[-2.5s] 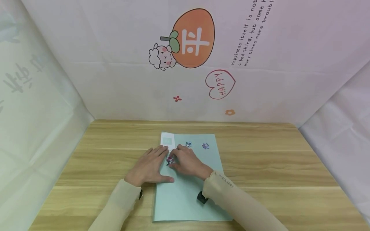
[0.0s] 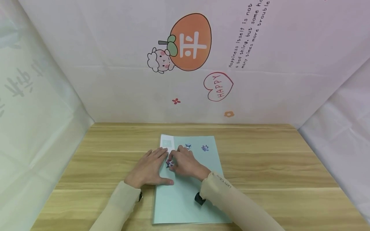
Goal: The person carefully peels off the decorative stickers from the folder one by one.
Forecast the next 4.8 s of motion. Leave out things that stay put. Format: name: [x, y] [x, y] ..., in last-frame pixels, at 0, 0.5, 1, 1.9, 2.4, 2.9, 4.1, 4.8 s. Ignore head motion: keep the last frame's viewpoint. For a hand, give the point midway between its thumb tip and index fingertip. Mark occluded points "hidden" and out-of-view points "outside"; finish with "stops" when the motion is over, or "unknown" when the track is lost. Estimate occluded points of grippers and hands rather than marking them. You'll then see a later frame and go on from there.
pink and dark cartoon sticker: [169, 164] [169, 164] [170, 164] [169, 164] [169, 164] [169, 165] [173, 168] [187, 167]
right hand: [173, 165] [173, 165] [173, 166] [173, 163] [174, 164] [174, 165] [179, 167] [193, 166]

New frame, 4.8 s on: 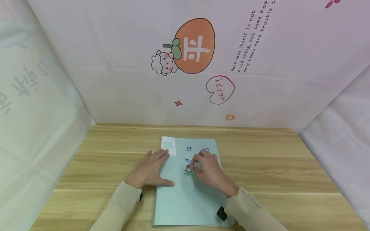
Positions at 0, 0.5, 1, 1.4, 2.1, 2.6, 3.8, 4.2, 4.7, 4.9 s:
pink and dark cartoon sticker: [188, 169] [202, 164] [215, 160] [221, 157] [228, 152] stops
right hand: [194, 168] [208, 163] [221, 159] [228, 156] [235, 152] [235, 152] [239, 151] [234, 150] [218, 152] [212, 154]

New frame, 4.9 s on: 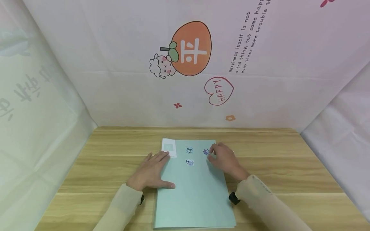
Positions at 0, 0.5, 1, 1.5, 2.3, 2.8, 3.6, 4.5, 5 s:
right hand: [213, 155] [203, 160] [198, 161] [195, 163] [193, 163] stops

